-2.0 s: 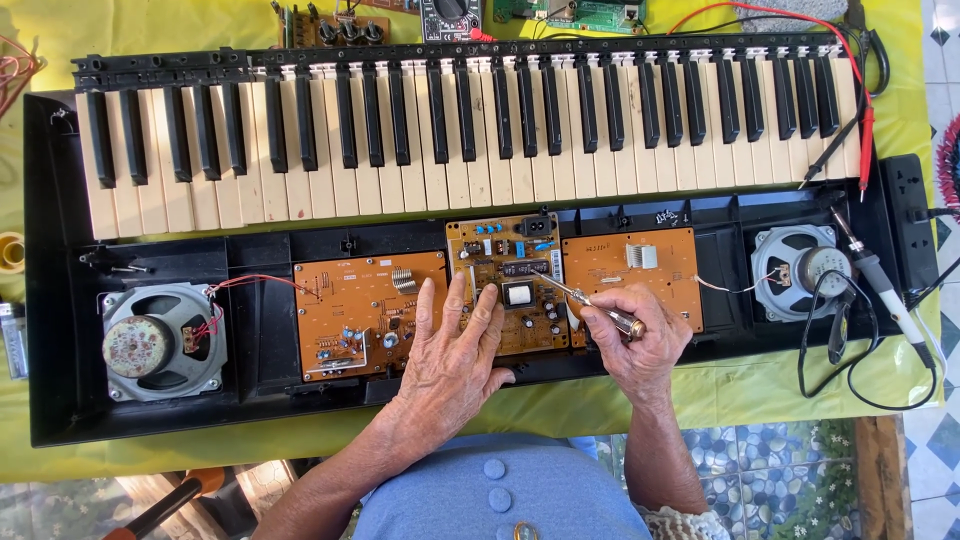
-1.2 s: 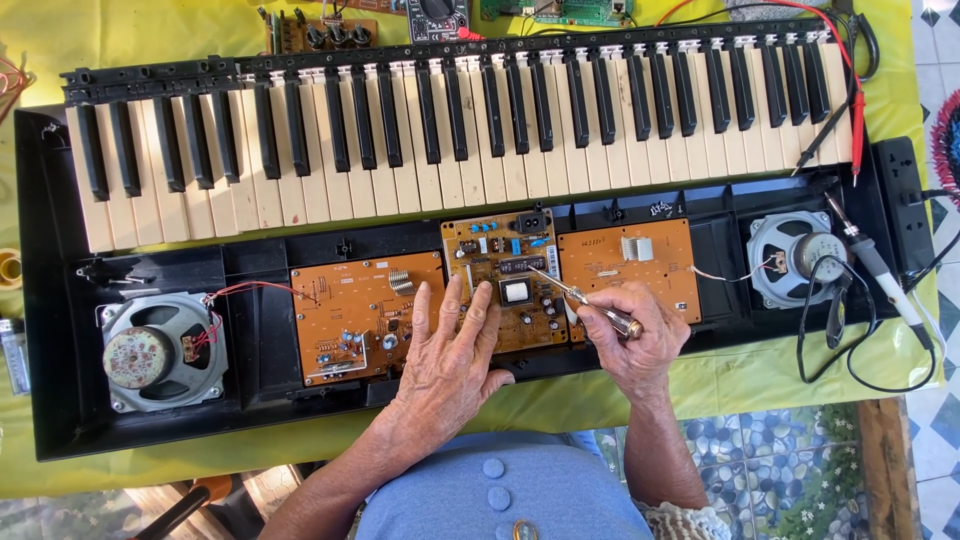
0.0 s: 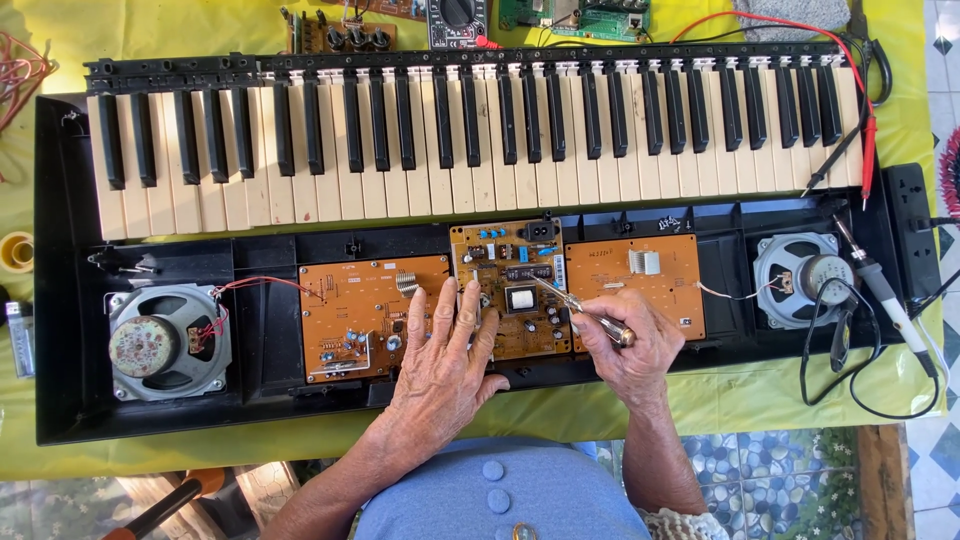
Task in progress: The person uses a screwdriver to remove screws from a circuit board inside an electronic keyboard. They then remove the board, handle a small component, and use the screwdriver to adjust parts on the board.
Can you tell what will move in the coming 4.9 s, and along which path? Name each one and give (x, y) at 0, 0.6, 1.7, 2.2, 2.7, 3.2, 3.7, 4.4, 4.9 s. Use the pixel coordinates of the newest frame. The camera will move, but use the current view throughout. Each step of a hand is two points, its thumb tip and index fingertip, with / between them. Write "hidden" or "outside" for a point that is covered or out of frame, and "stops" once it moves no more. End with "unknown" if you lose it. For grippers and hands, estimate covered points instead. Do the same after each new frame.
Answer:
clear-handled screwdriver: (586, 312) (584, 312) (599, 319) (600, 323) (594, 322) (582, 302) (575, 293) (584, 301) (578, 295)
left hand: (501, 384)/(490, 313) (500, 383)/(490, 312) (484, 339)/(470, 310) (499, 361)/(491, 319) (508, 365)/(499, 321) (514, 362)/(502, 321) (499, 346)/(499, 320) stops
right hand: (574, 318)/(588, 308) (570, 317)/(584, 307) (590, 317)/(601, 317) (592, 327)/(602, 323) (587, 318)/(597, 317) (567, 303)/(585, 291) (549, 291)/(558, 283) (565, 297)/(619, 280) (554, 291)/(591, 273)

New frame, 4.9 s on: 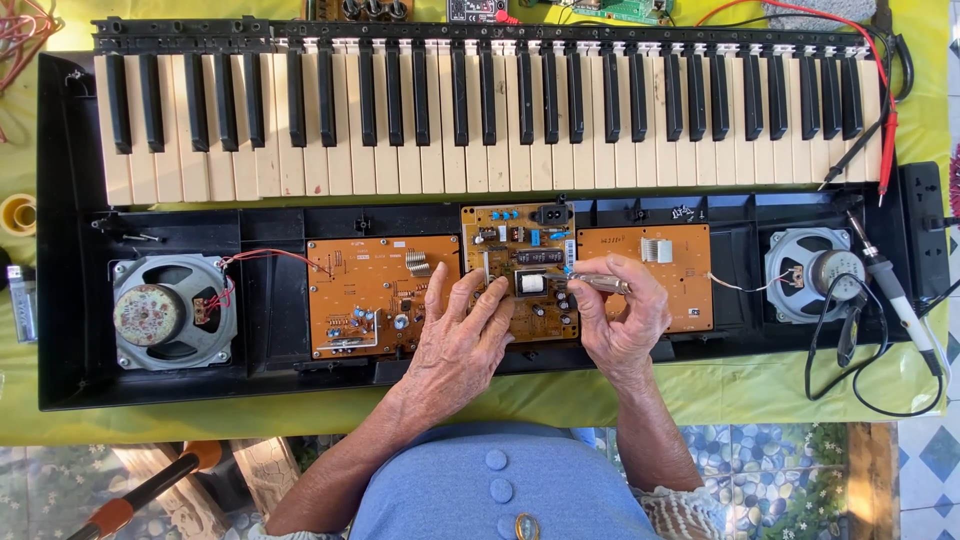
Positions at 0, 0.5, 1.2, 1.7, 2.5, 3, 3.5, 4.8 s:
clear-handled screwdriver: (594, 279) (596, 291) (574, 289) (570, 290) (562, 300) (560, 292) (564, 296) (467, 227)
left hand: (508, 328)/(508, 304) (509, 328)/(506, 305) (509, 328)/(507, 304) (509, 329)/(506, 305) (511, 330)/(507, 306) (511, 332)/(506, 309) (509, 330)/(504, 310) (396, 317)/(390, 302)
right hand: (569, 275)/(609, 257) (579, 289)/(622, 280) (550, 287)/(581, 273) (546, 288)/(578, 273) (538, 295)/(556, 282) (539, 291)/(564, 277) (546, 291)/(582, 279) (447, 230)/(447, 207)

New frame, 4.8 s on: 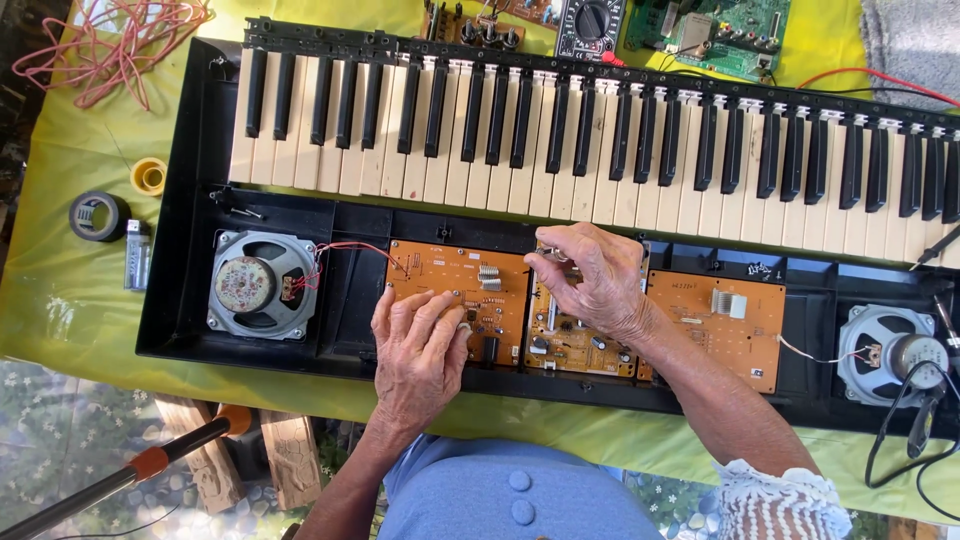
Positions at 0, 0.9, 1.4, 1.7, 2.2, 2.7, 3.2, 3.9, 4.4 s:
clear-handled screwdriver: (552, 252) (536, 253) (530, 257) (532, 253) (526, 258) (514, 245) (499, 251) (511, 233) (495, 235)
right hand: (530, 252)/(537, 230) (516, 253)/(528, 232) (518, 260)/(521, 242) (521, 254)/(524, 239) (516, 260)/(519, 243) (498, 245)/(505, 227) (484, 250)/(486, 237) (491, 237)/(502, 217) (479, 237)/(487, 222)

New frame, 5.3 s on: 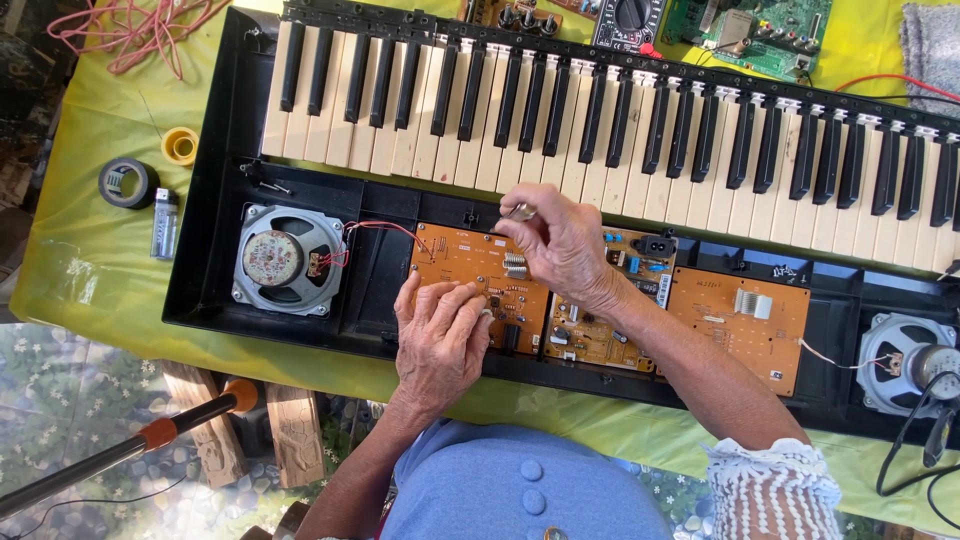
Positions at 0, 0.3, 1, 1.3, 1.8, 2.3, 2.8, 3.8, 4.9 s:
clear-handled screwdriver: (519, 214) (511, 212) (511, 215) (491, 232) (497, 213) (493, 214) (476, 227) (475, 208) (455, 210)
right hand: (501, 219)/(508, 203) (493, 218)/(501, 202) (496, 218)/(504, 202) (478, 230)/(477, 218) (481, 220)/(486, 202) (476, 220)/(479, 205) (459, 230)/(461, 217) (458, 215)/(460, 201) (434, 216)/(435, 201)

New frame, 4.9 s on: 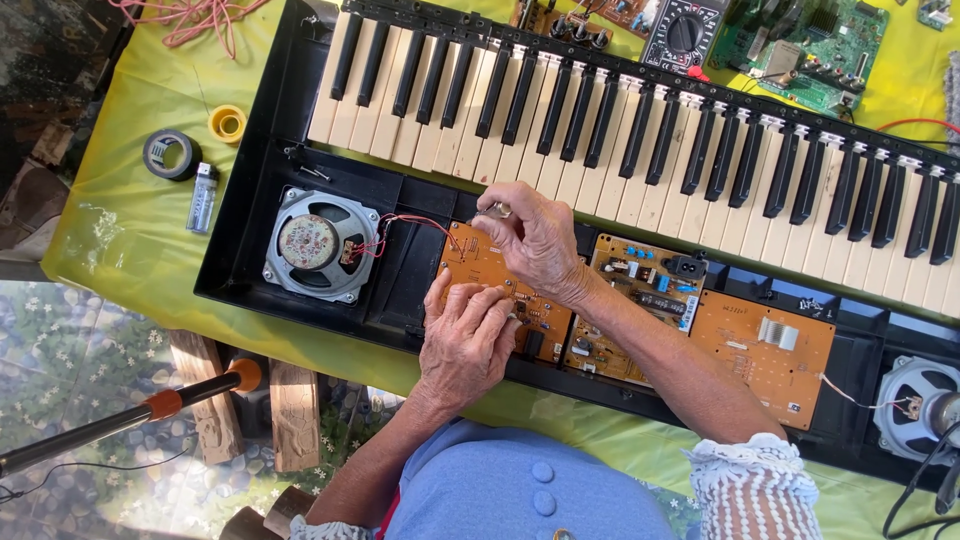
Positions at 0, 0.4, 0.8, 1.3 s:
clear-handled screwdriver: (497, 212) (484, 219) (478, 225) (489, 209)
right hand: (475, 216)/(478, 201) (467, 221)/(470, 208) (461, 226)/(462, 218) (470, 214)/(477, 199)

